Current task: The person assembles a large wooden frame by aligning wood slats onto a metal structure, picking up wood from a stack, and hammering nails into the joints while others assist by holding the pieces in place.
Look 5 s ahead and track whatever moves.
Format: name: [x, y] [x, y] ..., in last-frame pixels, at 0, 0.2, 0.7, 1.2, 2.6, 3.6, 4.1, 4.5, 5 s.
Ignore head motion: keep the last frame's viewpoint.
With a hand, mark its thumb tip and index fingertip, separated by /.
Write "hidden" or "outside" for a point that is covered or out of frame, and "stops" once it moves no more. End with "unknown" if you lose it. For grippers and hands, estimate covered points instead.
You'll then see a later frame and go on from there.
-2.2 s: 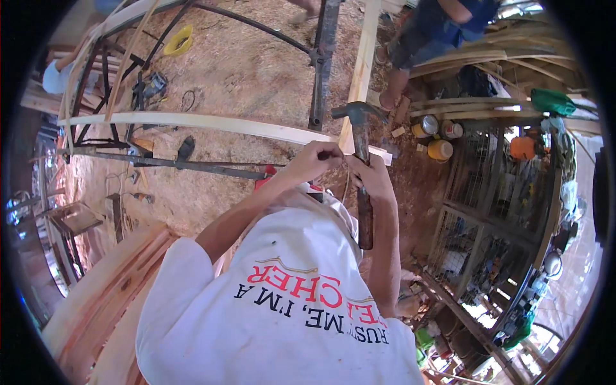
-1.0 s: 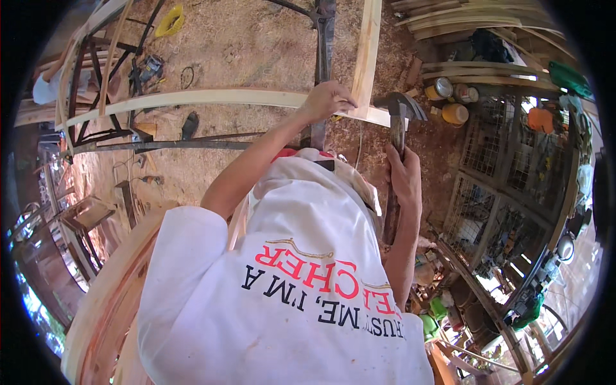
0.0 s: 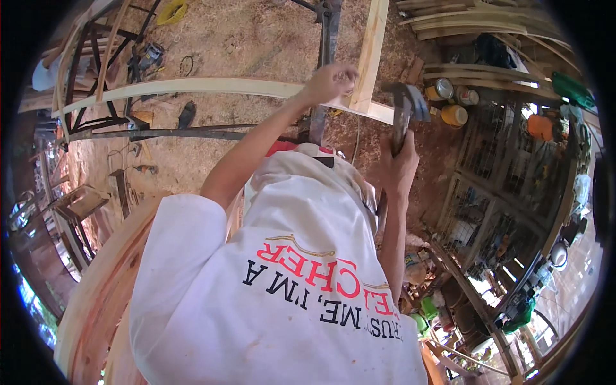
claw hammer: [401, 123] [395, 111] [383, 103] [384, 103] [428, 159] [378, 127] [414, 135] [377, 129] [398, 108]
left hand: [359, 91]/[357, 87] [361, 91]/[348, 89] [361, 95]/[353, 89] [363, 95]/[351, 89] [383, 67]/[363, 52] [387, 64]/[371, 58] [384, 67]/[362, 53] [377, 64]/[359, 56] [349, 79]/[349, 92]
right hand: [384, 135]/[394, 136] [374, 120]/[391, 112] [367, 117]/[381, 107] [370, 118]/[383, 110] [383, 165]/[392, 158] [375, 157]/[383, 159] [391, 156]/[394, 160] [367, 156]/[375, 159] [380, 132]/[388, 134]

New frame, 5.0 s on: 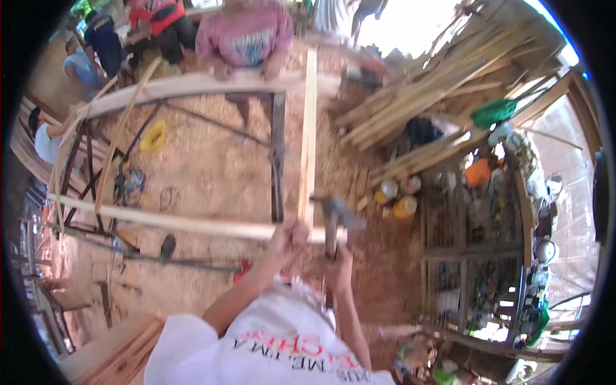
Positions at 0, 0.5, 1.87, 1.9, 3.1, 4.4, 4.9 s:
claw hammer: [331, 231] [333, 233] [334, 239] [335, 239] [342, 249] [330, 248] [333, 247]
left hand: [294, 217]/[295, 227] [291, 218]/[298, 221] [305, 225]/[314, 230] [307, 225]/[317, 229] [306, 242]/[311, 238] [308, 234]/[309, 231] [301, 207]/[296, 208]
right hand: [321, 252]/[328, 252] [316, 249]/[322, 247] [316, 252]/[322, 248] [317, 252]/[324, 247] [324, 258]/[331, 257] [328, 270]/[336, 268] [330, 272]/[335, 271]

